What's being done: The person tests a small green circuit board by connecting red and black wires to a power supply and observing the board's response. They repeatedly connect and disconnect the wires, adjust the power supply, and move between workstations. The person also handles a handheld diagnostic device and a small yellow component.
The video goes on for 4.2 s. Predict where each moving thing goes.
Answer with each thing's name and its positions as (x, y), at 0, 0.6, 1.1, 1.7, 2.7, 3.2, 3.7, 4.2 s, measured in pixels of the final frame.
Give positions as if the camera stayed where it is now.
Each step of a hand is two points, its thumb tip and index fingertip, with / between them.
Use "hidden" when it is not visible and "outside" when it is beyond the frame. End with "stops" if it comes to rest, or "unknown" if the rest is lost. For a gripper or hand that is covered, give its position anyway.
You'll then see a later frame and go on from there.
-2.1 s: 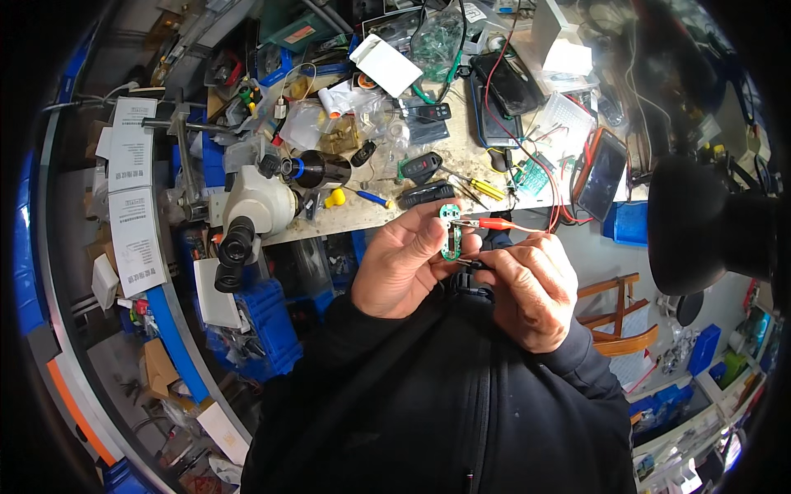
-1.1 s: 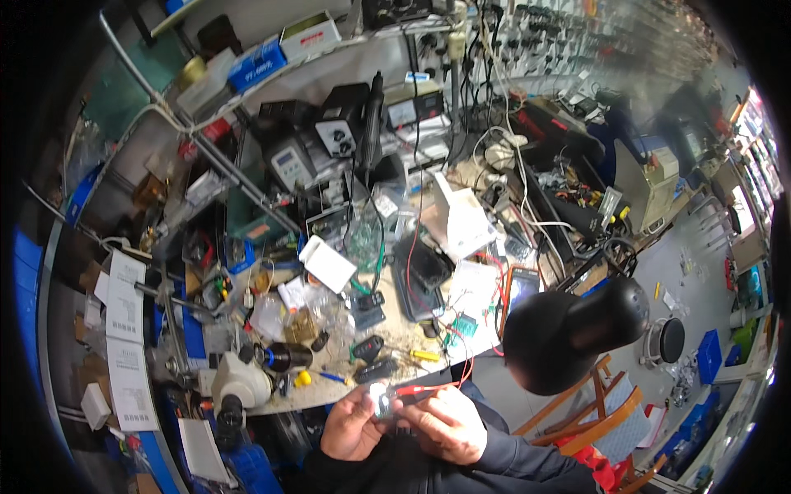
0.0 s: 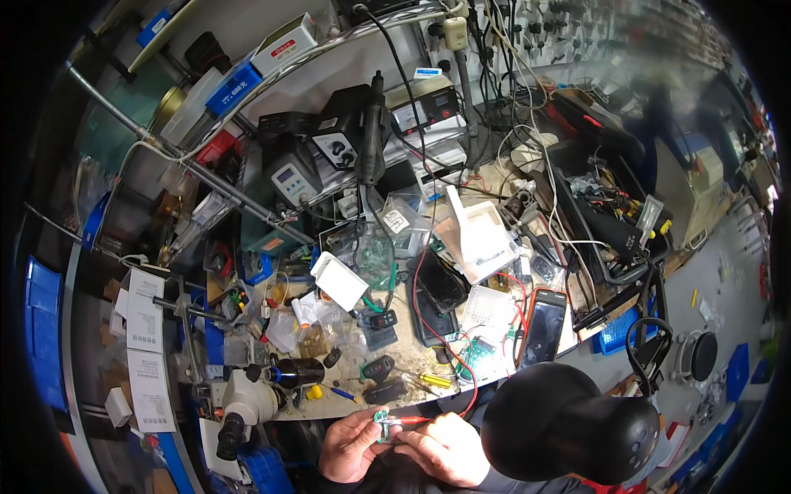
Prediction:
small green circuit board: (383, 425) (359, 414) (353, 421) (331, 428) (346, 419) (355, 417) stops
red alligator clip lead: (409, 421) (385, 416) (380, 423) (352, 427) (365, 418) (374, 416) stops
black alligator clip lead: hidden (390, 430) (384, 439) (349, 441) hidden hidden hidden hidden
left hand: (371, 424)/(383, 409) (350, 414)/(357, 402) (343, 420)/(351, 408) (319, 422)/(326, 415) (335, 420)/(336, 410) (349, 417)/(346, 409) stops
right hand: (402, 452)/(398, 432) (414, 448)/(405, 434) (409, 455)/(397, 442) (455, 227)/(454, 218) (452, 134)/(455, 132) (435, 124)/(443, 125) stops

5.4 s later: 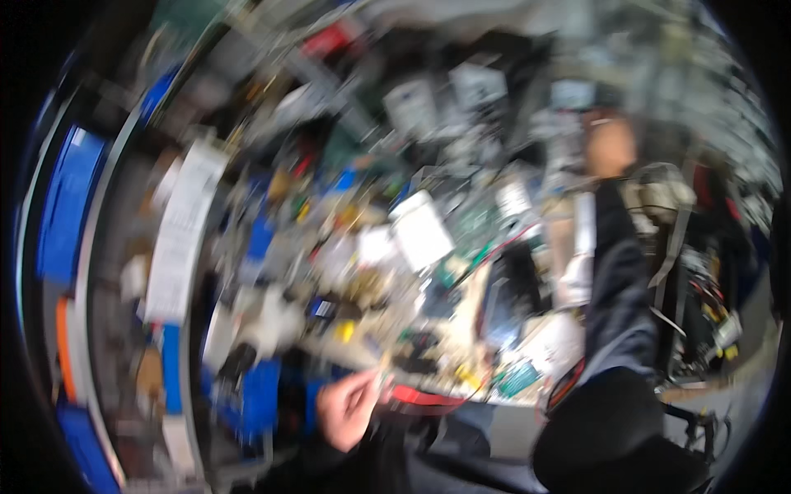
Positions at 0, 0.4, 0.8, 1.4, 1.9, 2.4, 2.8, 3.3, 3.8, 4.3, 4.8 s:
small green circuit board: (384, 387) (376, 377) (371, 379) (376, 381) (376, 384) (378, 385) (378, 385) (378, 384) (381, 385) (376, 372) (372, 373)
red alligator clip lead: (408, 395) (397, 384) (392, 386) (397, 387) (399, 389) (399, 391) (399, 394) (400, 392) (402, 392) (398, 386) (391, 386)
left hand: (375, 381)/(383, 369) (367, 374)/(372, 360) (360, 372)/(366, 362) (365, 377)/(370, 367) (368, 378)/(371, 368) (369, 380)/(373, 371) (369, 381)/(372, 372) (370, 381)/(373, 371) (372, 381)/(377, 370) (368, 373)/(377, 360) (366, 373)/(374, 359)
right hand: (587, 120)/(596, 127) (594, 111)/(606, 113) (592, 117)/(601, 121) (591, 113)/(596, 120) (593, 113)/(596, 121) (592, 112)/(597, 120) (592, 113)/(597, 120) (593, 113)/(597, 120) (589, 124)/(599, 121) (615, 196)/(622, 185) (478, 339)/(510, 320)

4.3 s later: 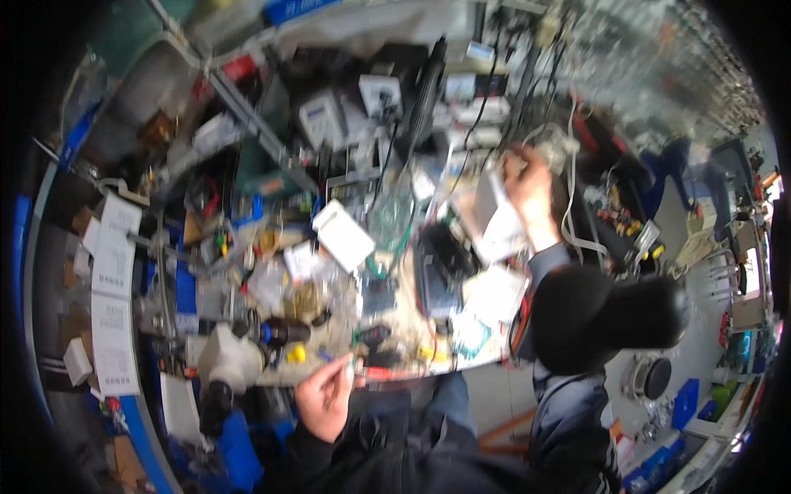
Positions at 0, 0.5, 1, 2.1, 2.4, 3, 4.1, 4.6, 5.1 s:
small green circuit board: (355, 368) (351, 371) (319, 378) (296, 367) (292, 365) (290, 364) (300, 368) stops
red alligator clip lead: (379, 373) (373, 375) (341, 377) (314, 356) (308, 352) (306, 351) (318, 356) stops
black alligator clip lead: hidden (369, 385) (333, 393) (310, 379) (305, 375) (304, 375) (314, 380) stops
handheld diagnostic device: (436, 284) (436, 284) (436, 275) (416, 292) (417, 287) (410, 286) stops
left hand: (348, 372)/(350, 358) (346, 372)/(347, 358) (309, 377)/(312, 364) unknown
right hand: (510, 157)/(514, 148) (427, 314)/(450, 287) (441, 291)/(462, 270) (404, 314)/(443, 287) (402, 304)/(443, 284) (399, 304)/(438, 279) (396, 307)/(433, 270) (399, 302)/(429, 266) (398, 302)/(429, 265)

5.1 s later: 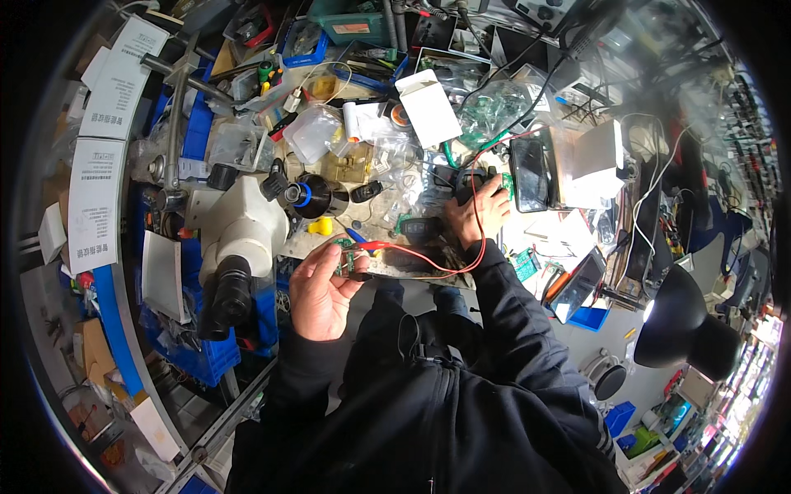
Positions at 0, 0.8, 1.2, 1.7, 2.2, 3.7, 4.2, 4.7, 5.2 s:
small green circuit board: (346, 258) (345, 258) (345, 259) (338, 253) (345, 257) (406, 302) stops
red alligator clip lead: (371, 246) (371, 245) (371, 245) (365, 241) (370, 243) (433, 294) stops
black alligator clip lead: (360, 277) (360, 277) (360, 277) (351, 269) (356, 273) (424, 323) (426, 323) (427, 327) (421, 323)
handheld diagnostic device: (471, 188) (471, 188) (471, 188) (477, 216) stops
left hand: (330, 249)/(340, 238) (329, 250)/(339, 237) (328, 250)/(339, 240) (324, 246)/(334, 236) (330, 247)/(345, 241) (398, 293)/(406, 283) (399, 293)/(407, 282) (401, 295)/(409, 284) (396, 293)/(412, 287)
right hand: (455, 201)/(505, 177) (456, 201)/(504, 177) (453, 201)/(503, 178) (487, 321)/(492, 306) outside (475, 296)/(456, 280) (469, 296)/(450, 282) (474, 298)/(455, 283) (464, 306)/(446, 282)

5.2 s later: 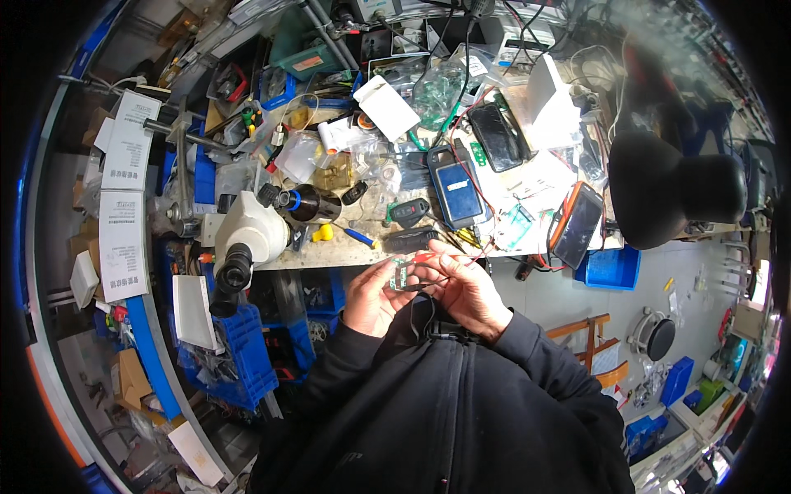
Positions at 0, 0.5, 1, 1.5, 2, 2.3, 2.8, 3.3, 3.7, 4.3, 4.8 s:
small green circuit board: (399, 273) (379, 263) (355, 253) (355, 255) (356, 255) (356, 254) (355, 254) (354, 255) (354, 255) (363, 254) (418, 274)
red alligator clip lead: (423, 257) (401, 246) (379, 236) (378, 236) (379, 236) (379, 236) (379, 235) (377, 237) (377, 237) (389, 237) (441, 260)
black alligator clip lead: (415, 287) (395, 275) (370, 264) (369, 265) (370, 266) (370, 265) (370, 264) (369, 265) (369, 265) (378, 265) (434, 289)
left hand: (385, 262)/(401, 256) (361, 253)/(378, 247) (340, 245)/(355, 236) (340, 246)/(354, 237) (340, 248)/(353, 239) (340, 246)/(354, 238) (340, 245)/(355, 237) (340, 246)/(354, 237) (340, 245)/(353, 238) (349, 243)/(365, 231) (405, 263)/(418, 250)
right hand: (448, 257)/(431, 243) (468, 249)/(430, 262) (497, 283)/(486, 280) (495, 285)/(485, 279) (494, 284)/(485, 278) (494, 283)/(484, 278) (493, 281)/(484, 277) (492, 281)/(484, 277) (492, 281)/(484, 277) (458, 283)/(447, 275) (456, 264)/(437, 264)

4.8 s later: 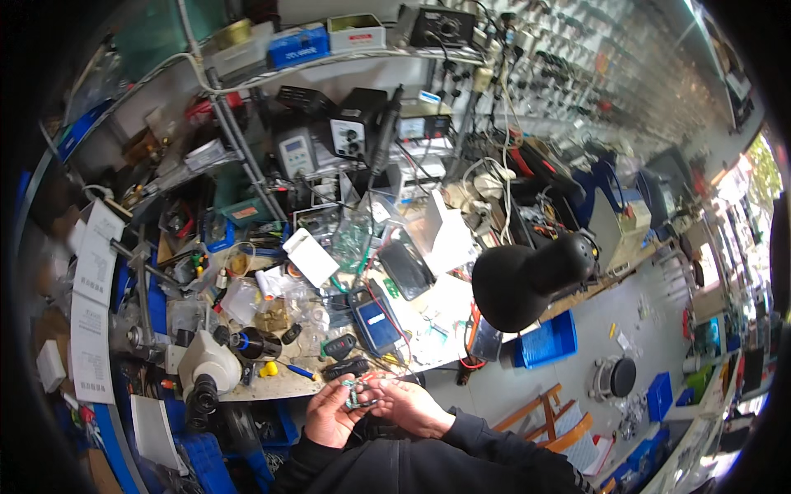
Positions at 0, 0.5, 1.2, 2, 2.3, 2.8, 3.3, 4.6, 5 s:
left hand: (340, 387)/(349, 375) (344, 394)/(354, 383) (339, 390)/(349, 379) (351, 394)/(363, 383) (352, 396)/(362, 384) (347, 394)/(356, 386) (341, 395)/(348, 388) stops
right hand: (382, 381)/(367, 384) (382, 385)/(369, 387) (372, 386)/(359, 389) (381, 387)/(372, 383) (379, 389)/(371, 387) (369, 391)/(361, 387) stops

